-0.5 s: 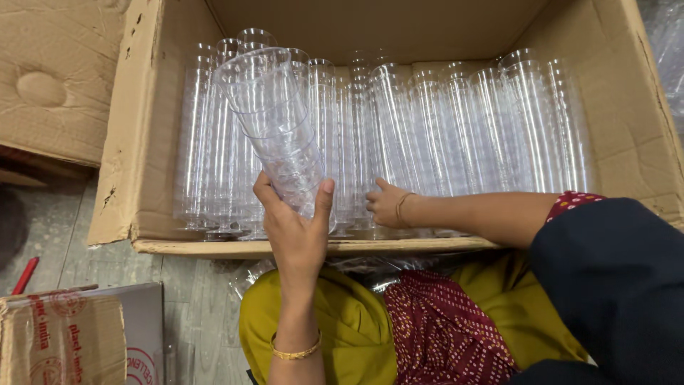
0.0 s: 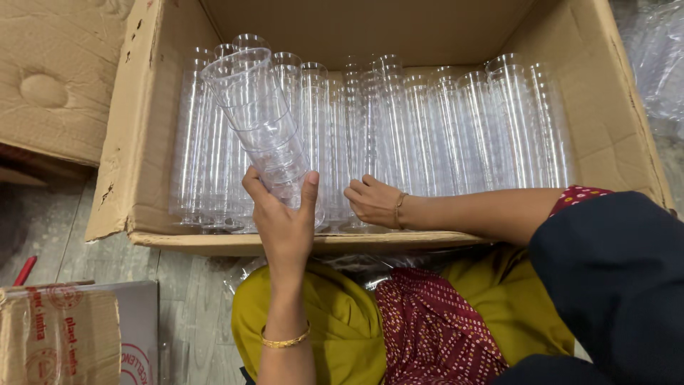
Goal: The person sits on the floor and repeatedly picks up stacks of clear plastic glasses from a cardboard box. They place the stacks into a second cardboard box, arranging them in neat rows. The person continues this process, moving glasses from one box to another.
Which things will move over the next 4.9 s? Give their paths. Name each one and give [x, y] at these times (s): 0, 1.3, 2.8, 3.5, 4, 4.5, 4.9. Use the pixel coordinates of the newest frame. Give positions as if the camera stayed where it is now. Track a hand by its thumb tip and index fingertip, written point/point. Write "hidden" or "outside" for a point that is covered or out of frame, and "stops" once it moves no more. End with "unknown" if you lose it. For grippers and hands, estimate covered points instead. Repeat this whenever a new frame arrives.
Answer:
short stack of clear plastic glasses: [262, 130] [262, 131] [274, 131] [355, 131] [393, 54] [392, 84] [392, 84]
long stack of clear plastic glasses: [393, 134] [392, 127] [453, 152] [454, 140] hidden hidden hidden
left hand: [315, 174]/[263, 161] [312, 173]/[261, 160] [320, 176]/[271, 164] [363, 192]/[316, 147] [373, 216]/[380, 207] [398, 270]/[394, 252] [369, 260]/[369, 248]
right hand: [367, 207]/[373, 200] [385, 199]/[397, 200] [419, 111]/[431, 83] [355, 184]/[348, 129] [397, 92]/[415, 35] [446, 108]/[446, 102] [438, 146]/[437, 139]

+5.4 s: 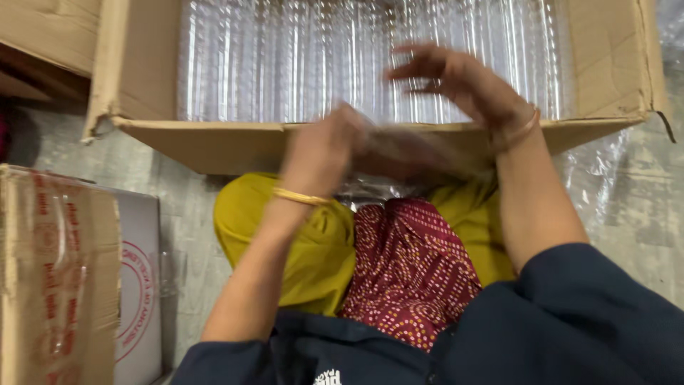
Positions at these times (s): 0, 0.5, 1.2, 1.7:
clear plastic bag: [401, 152] [349, 90] [301, 104] [270, 109]
left hand: [349, 122]/[352, 129] [256, 66]/[257, 47] [309, 106]/[269, 60] [270, 94]/[213, 72]
right hand: [448, 70]/[408, 57] [422, 75]/[426, 108] [390, 61]/[395, 37] [354, 88]/[353, 98]

